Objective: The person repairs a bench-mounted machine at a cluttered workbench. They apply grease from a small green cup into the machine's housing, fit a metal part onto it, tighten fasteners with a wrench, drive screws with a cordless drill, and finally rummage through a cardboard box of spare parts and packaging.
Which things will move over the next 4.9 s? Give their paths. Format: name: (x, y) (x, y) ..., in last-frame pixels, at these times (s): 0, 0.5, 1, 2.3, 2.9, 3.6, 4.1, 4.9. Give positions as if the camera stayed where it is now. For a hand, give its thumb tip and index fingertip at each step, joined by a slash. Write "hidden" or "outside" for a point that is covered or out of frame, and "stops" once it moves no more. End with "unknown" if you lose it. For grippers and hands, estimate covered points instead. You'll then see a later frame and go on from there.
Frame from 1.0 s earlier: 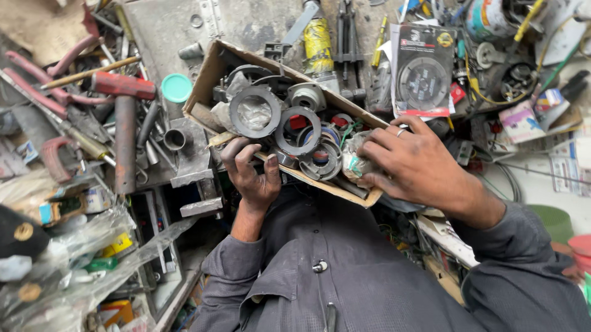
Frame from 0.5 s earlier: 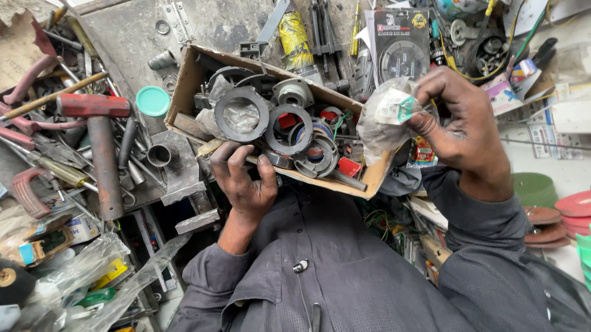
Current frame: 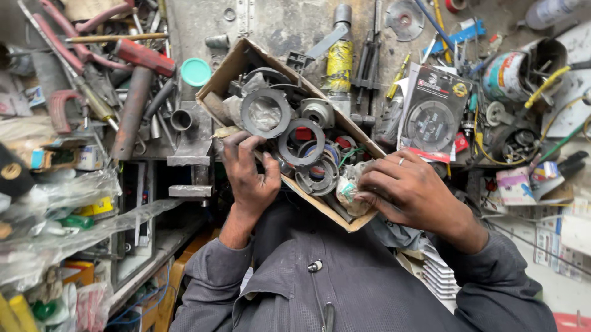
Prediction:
flat black ring: (301, 141) (302, 141) (340, 152) (321, 181) stops
grey metal ring housing: (265, 113) (265, 113) (263, 107) (236, 162) (241, 149) (229, 148) (240, 149) (236, 152)
crumpled clear plastic bag: (264, 113) (264, 113) (264, 113) (351, 115) (316, 116) (250, 157) (258, 158) (255, 161)
red plastic switch part with black piece: (303, 134) (303, 134) (303, 134) (303, 134) (303, 134) (303, 134) (303, 134) (293, 110)
left hand: (267, 157)/(261, 141) (270, 150)/(258, 116) (273, 134)/(258, 120) (277, 175)/(260, 164) (300, 183)/(263, 150) (285, 166)/(265, 149) (281, 165)/(261, 148) (277, 166)/(256, 149)
right hand: (362, 199)/(363, 183) (316, 175)/(306, 147) (360, 181)/(351, 163) (374, 130)/(359, 107) (343, 133)/(334, 110) (298, 157)/(253, 147) (358, 133)/(305, 120) (335, 129)/(304, 102)

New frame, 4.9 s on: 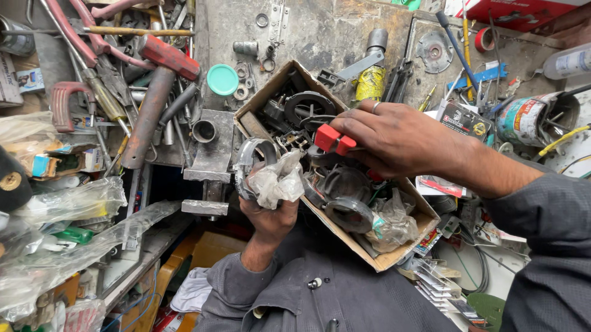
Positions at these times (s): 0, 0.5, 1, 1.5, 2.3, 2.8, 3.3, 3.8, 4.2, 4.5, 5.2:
grey metal ring housing: (256, 168) (251, 170) (251, 170) (257, 179) (267, 190) (274, 191) (281, 199) (281, 210) (280, 211) (266, 202) (254, 190)
crumpled clear plastic bag: (277, 181) (272, 184) (271, 186) (277, 192) (286, 204) (291, 205) (300, 209) (298, 219) (297, 222) (286, 217) (276, 206)
red plastic switch part with black piece: (334, 140) (365, 93) (343, 119) (289, 158) stops
black spoked round cover: (309, 110) (309, 110) (309, 110) (304, 111) (363, 175) (352, 165) stops
brown grinding wheel: hidden hidden hidden hidden hidden hidden (303, 120) (327, 110) (308, 109) stops
small grey metal flange plate: hidden hidden hidden hidden hidden hidden hidden hidden (354, 162) (354, 162) (360, 135)
left hand: (297, 186)/(275, 165) (293, 190)/(274, 168) (291, 196)/(270, 171) (297, 197)/(280, 173) (307, 208)/(309, 188) (309, 210)/(308, 186) (314, 209)/(302, 183) (313, 203)/(304, 190) (312, 206)/(304, 193) (310, 207)/(305, 193) (295, 200)/(293, 183)
right hand: (360, 155)/(334, 124) (367, 131)/(371, 93) (354, 156)/(349, 115) (321, 137)/(301, 90) (394, 199)/(364, 174) (292, 158)/(265, 129) (323, 141)/(320, 124) (346, 136)/(339, 115) (342, 121)/(337, 105) (342, 154)/(338, 135) (377, 144)/(372, 125)

